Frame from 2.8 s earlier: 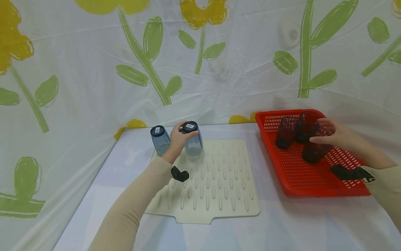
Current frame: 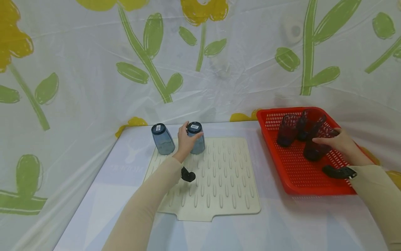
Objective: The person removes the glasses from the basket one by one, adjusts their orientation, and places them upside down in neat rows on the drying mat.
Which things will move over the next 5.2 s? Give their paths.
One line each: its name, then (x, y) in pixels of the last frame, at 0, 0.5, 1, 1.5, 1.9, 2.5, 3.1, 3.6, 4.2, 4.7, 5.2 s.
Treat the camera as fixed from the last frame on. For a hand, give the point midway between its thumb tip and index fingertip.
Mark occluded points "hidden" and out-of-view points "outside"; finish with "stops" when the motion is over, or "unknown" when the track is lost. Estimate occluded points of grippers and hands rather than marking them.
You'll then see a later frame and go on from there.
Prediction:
translucent blue glass: hidden hidden (323, 144) (323, 137) (321, 134) (307, 130) (280, 129) (261, 132) (249, 137) (244, 138) (241, 138)
left hand: (194, 127) (192, 128) (187, 128) (187, 131) (192, 136) (198, 138) (208, 138) (219, 141) (225, 144) stops

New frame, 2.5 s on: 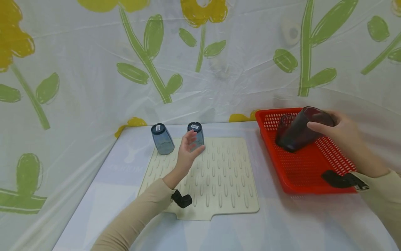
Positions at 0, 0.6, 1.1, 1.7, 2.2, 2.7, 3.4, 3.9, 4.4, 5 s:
translucent blue glass: (305, 130) (278, 129) (260, 132) (249, 136) (243, 138) (241, 137) (238, 138) (235, 139) (234, 141) (235, 143)
left hand: (198, 138) (208, 138) (219, 141) (224, 144) (227, 146) (225, 146) (225, 144) (220, 144) (218, 142) (215, 138)
right hand: (313, 120) (290, 118) (272, 121) (262, 124) (256, 126) (253, 127) (251, 125) (249, 133) (251, 140) (251, 144)

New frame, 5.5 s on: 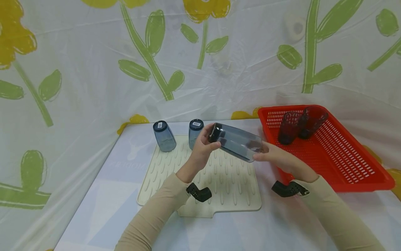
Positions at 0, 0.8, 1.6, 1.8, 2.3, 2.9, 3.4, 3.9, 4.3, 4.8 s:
translucent blue glass: (236, 142) (230, 144) (229, 139) (229, 136) (231, 134) (232, 135) (235, 137) stops
left hand: (217, 133) (226, 130) (228, 126) (229, 125) (233, 123) (233, 123) (236, 125) stops
right hand: (251, 146) (250, 148) (274, 132) (281, 127) (294, 120) (296, 119) (298, 117) (297, 117) stops

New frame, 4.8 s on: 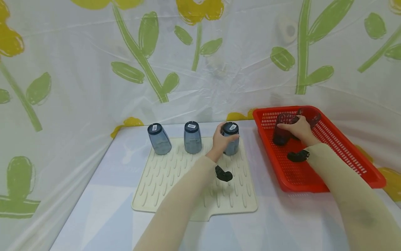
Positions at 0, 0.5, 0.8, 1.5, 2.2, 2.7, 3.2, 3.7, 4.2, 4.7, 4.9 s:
translucent blue glass: (284, 130) (282, 131) (282, 129) (285, 127) (294, 121) (294, 117) (280, 121) (262, 135) (245, 145) (235, 145) (231, 145)
left hand: (232, 128) (230, 127) (227, 125) (221, 128) (221, 131) (221, 133) (224, 139) (227, 148) (230, 151) (228, 153) (225, 154)
right hand: (288, 119) (286, 120) (288, 117) (290, 117) (297, 110) (299, 105) (287, 110) (275, 118) (261, 125) (251, 129) (249, 129)

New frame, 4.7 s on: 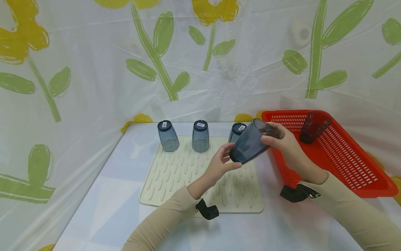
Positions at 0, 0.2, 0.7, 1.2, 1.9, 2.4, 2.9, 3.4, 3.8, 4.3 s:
translucent blue glass: (252, 142) (248, 142) (238, 140) (232, 139) (228, 142) (226, 147) (218, 151) (214, 152) (215, 154) (212, 153)
left hand: (237, 153) (234, 153) (227, 152) (224, 151) (214, 151) (207, 146) (201, 144) (202, 143) (208, 144) (208, 144)
right hand: (262, 130) (259, 130) (253, 128) (247, 129) (246, 138) (241, 147) (233, 156) (227, 160) stops

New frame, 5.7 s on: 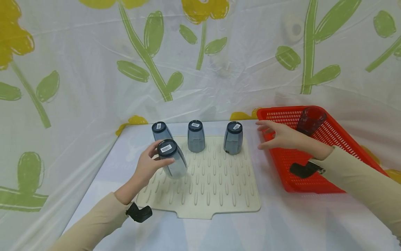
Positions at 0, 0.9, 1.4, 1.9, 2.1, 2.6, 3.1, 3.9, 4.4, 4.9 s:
translucent blue glass: (172, 158) (158, 159) (152, 160) stops
left hand: (167, 151) (150, 150) (145, 150) (142, 152) (143, 153) (144, 154) stops
right hand: (256, 135) (278, 125) (286, 123) (291, 123) (295, 123) (299, 123) (303, 123) (311, 119) (312, 120) (315, 116)

